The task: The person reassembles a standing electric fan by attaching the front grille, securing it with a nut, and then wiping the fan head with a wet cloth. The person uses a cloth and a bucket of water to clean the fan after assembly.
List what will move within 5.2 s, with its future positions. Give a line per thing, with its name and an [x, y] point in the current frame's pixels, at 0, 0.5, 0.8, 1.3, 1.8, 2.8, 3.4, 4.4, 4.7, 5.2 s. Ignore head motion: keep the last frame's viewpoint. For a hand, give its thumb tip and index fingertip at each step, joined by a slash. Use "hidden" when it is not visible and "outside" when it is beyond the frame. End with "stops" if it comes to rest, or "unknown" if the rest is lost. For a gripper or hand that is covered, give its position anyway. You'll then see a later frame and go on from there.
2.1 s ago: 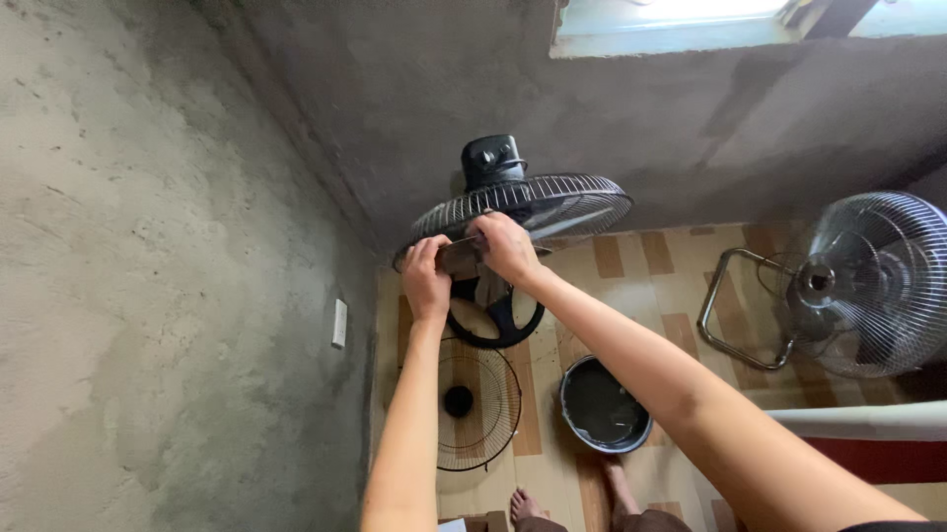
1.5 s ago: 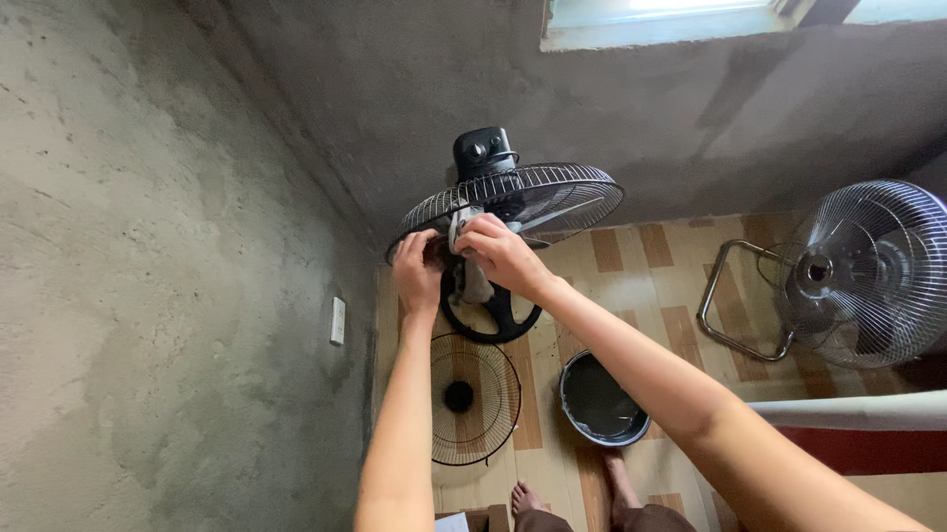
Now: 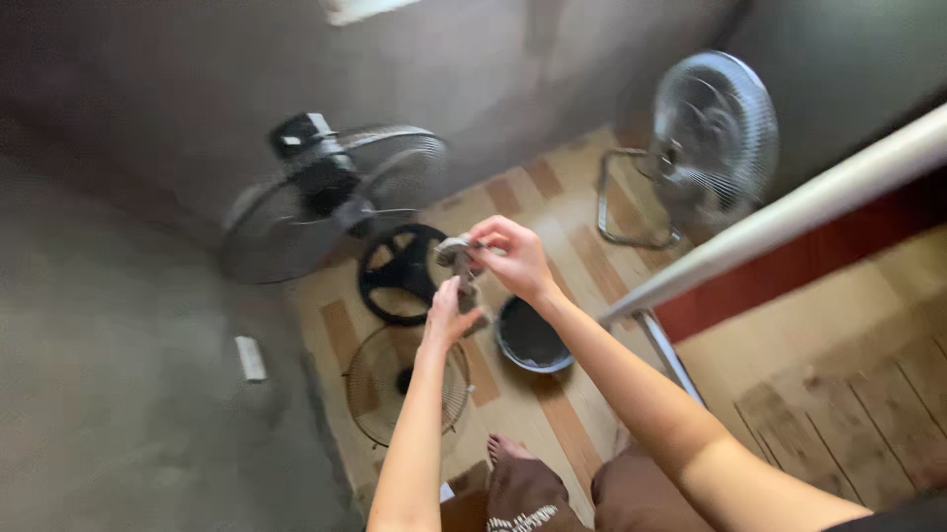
gray cloth: [462, 273] [611, 300] [714, 340] [740, 316] [735, 268] [720, 281] stops
left hand: [479, 309]/[462, 277] [572, 297]/[575, 282] [688, 314]/[689, 301] [695, 311]/[696, 296] [702, 306]/[698, 277] [691, 309]/[691, 289] [545, 369]/[541, 351] [417, 458]/[412, 440] [414, 450]/[407, 442] [410, 430]/[403, 424]
right hand: [473, 249]/[474, 239] [647, 288]/[647, 271] [711, 333]/[710, 295] [763, 306]/[756, 292] [752, 249]/[747, 246] [735, 274]/[737, 256] [652, 338]/[648, 320] [463, 408]/[442, 399] [467, 414]/[450, 406] [465, 406]/[457, 404]

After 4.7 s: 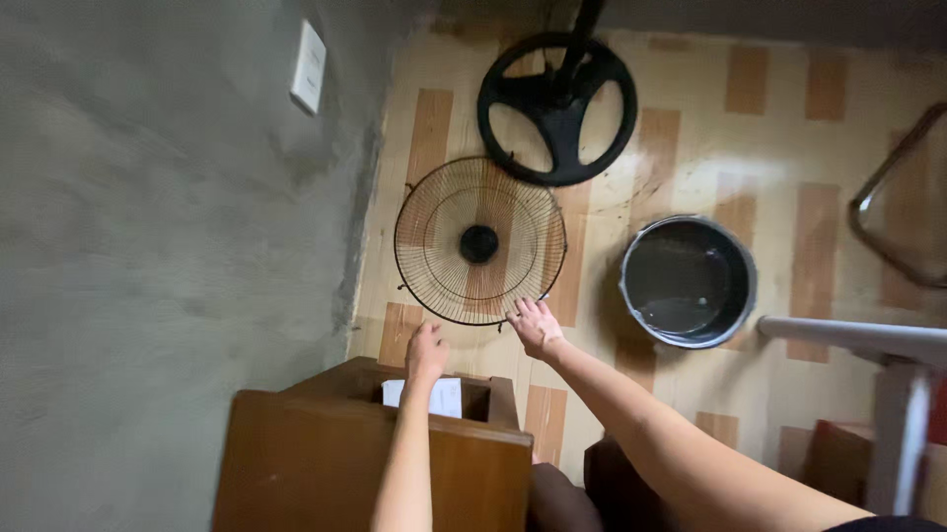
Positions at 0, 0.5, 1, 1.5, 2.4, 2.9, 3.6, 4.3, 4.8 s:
round black wire front grille: [478, 244] [478, 244] [475, 237] [599, 343] outside [892, 250] [923, 283] outside outside
left hand: [441, 341]/[437, 325] [452, 317]/[445, 302] [444, 340]/[438, 319] [489, 345]/[488, 315] [576, 239]/[569, 193] [419, 306]/[434, 261] [401, 362]/[375, 278] unknown
right hand: [529, 337]/[512, 314] [519, 317]/[509, 308] [502, 291]/[488, 279] [696, 281]/[679, 254] outside outside outside unknown

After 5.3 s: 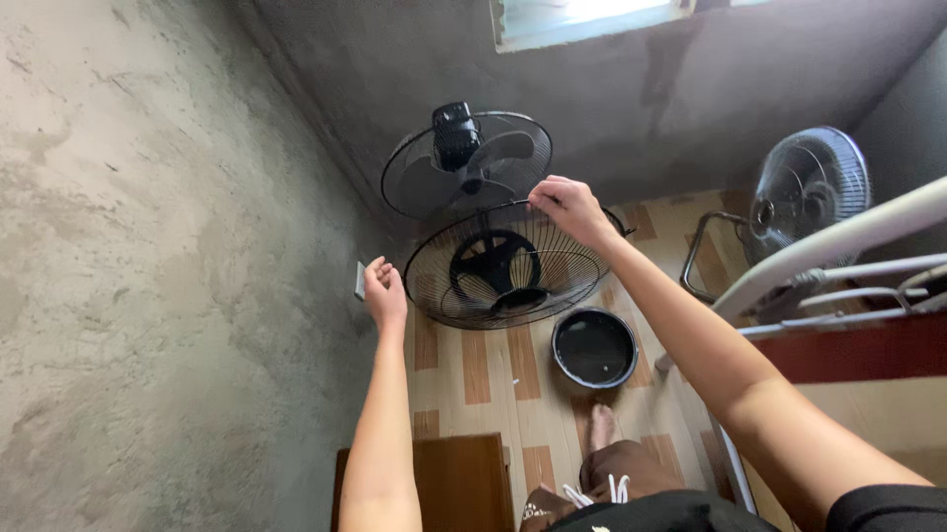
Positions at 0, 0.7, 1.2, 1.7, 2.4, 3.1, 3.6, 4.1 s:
round black wire front grille: [511, 278] [474, 160] [474, 155] [469, 150] [473, 149] [474, 152] stops
left hand: [393, 264]/[387, 256] [434, 116]/[431, 116] [438, 110]/[434, 112] [441, 104]/[436, 105] [445, 117]/[445, 116] [432, 126]/[425, 119] [425, 132]/[420, 119] [423, 135]/[417, 121]
right hand: [532, 197]/[532, 202] [480, 106]/[481, 108] [478, 97]/[478, 96] [481, 98]/[484, 98] [479, 95]/[487, 96] [479, 99]/[491, 99] stops

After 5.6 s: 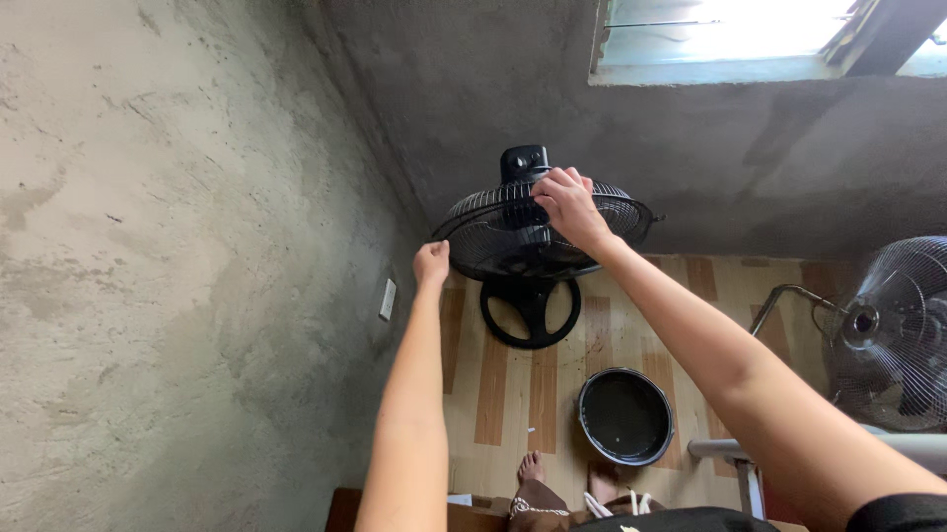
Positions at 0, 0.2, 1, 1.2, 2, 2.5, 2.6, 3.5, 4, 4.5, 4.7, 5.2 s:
round black wire front grille: [536, 248] [538, 244] [540, 248] [541, 249] [547, 240] [556, 236] [558, 234] [571, 233] [566, 235] [567, 233] [564, 234] [560, 236]
black standing fan: [528, 216] [528, 216] [528, 216] [528, 216] [534, 211] [539, 209] [540, 207] [548, 204] [545, 206] stops
left hand: [446, 238]/[440, 243] [440, 236]/[442, 246] [441, 241]/[435, 229] [441, 238]/[438, 227] [444, 232]/[441, 229] [448, 234]/[442, 225] [447, 235]/[443, 222] [453, 245]/[459, 243] [453, 248]/[459, 245] [450, 244]/[455, 241] [448, 241]/[453, 238] [447, 239]/[448, 235]
right hand: [536, 199]/[535, 194] [538, 198]/[536, 194] [531, 200]/[528, 194] [537, 197]/[533, 192] [486, 221]/[473, 210] [466, 223]/[458, 218] [465, 223]/[458, 217] [467, 231]/[464, 225] [469, 231]/[464, 224] [465, 228]/[463, 222] stops

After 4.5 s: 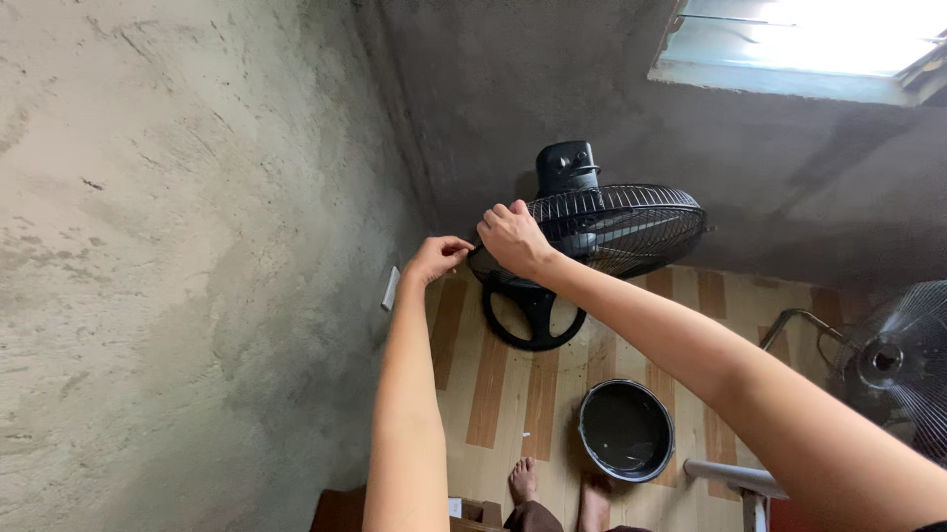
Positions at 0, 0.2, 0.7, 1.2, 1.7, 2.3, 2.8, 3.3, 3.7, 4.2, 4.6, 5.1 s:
round black wire front grille: [592, 248] [588, 249] [583, 251] [584, 258] [566, 262] [566, 261] [570, 264] [572, 267] [565, 276] [540, 257] [525, 229] [525, 229]
black standing fan: [574, 216] [572, 216] [567, 216] [574, 224] [577, 226] [578, 230] [578, 232] [581, 234] [574, 245] [556, 237] [545, 231] [545, 231]
left hand: [466, 251]/[471, 247] [465, 248]/[470, 244] [464, 245]/[464, 240] [482, 242]/[475, 233] [504, 244]/[487, 208] [537, 214]/[521, 197] [539, 209]/[521, 199] [546, 233]/[529, 204] [538, 249]/[510, 212] [538, 307]/[502, 284] [532, 314]/[503, 297] [506, 299]/[481, 281]
right hand: [492, 239]/[490, 231] [491, 236]/[488, 229] [487, 235]/[486, 230] [487, 239]/[485, 230] [608, 238]/[614, 197] [605, 208]/[612, 185] [605, 196]/[613, 182] [618, 239]/[619, 196] [651, 264]/[649, 217] [654, 294]/[687, 244] [641, 294]/[685, 275] [590, 283]/[608, 257]

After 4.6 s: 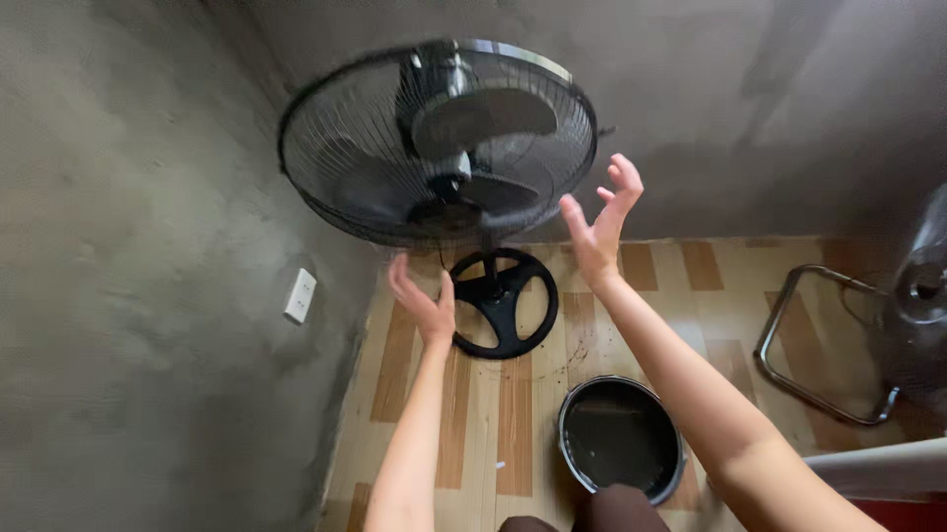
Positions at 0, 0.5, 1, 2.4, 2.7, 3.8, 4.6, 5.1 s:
round black wire front grille: [442, 170] [442, 170] [415, 162] [478, 150] [467, 140] [441, 151] [428, 197] [421, 178]
left hand: [445, 272]/[403, 256] [432, 272]/[401, 257] [419, 247]/[407, 234] [451, 242]/[443, 218] [443, 235]/[438, 227] [418, 252]/[428, 236] [582, 210]/[588, 201] [582, 125]/[583, 115]
right hand: [566, 204]/[619, 161] [527, 229]/[547, 197] [528, 236]/[535, 209] [486, 238]/[489, 219] [481, 237]/[488, 219] [602, 221]/[586, 192] [596, 155]/[595, 151] [587, 162]/[590, 160]

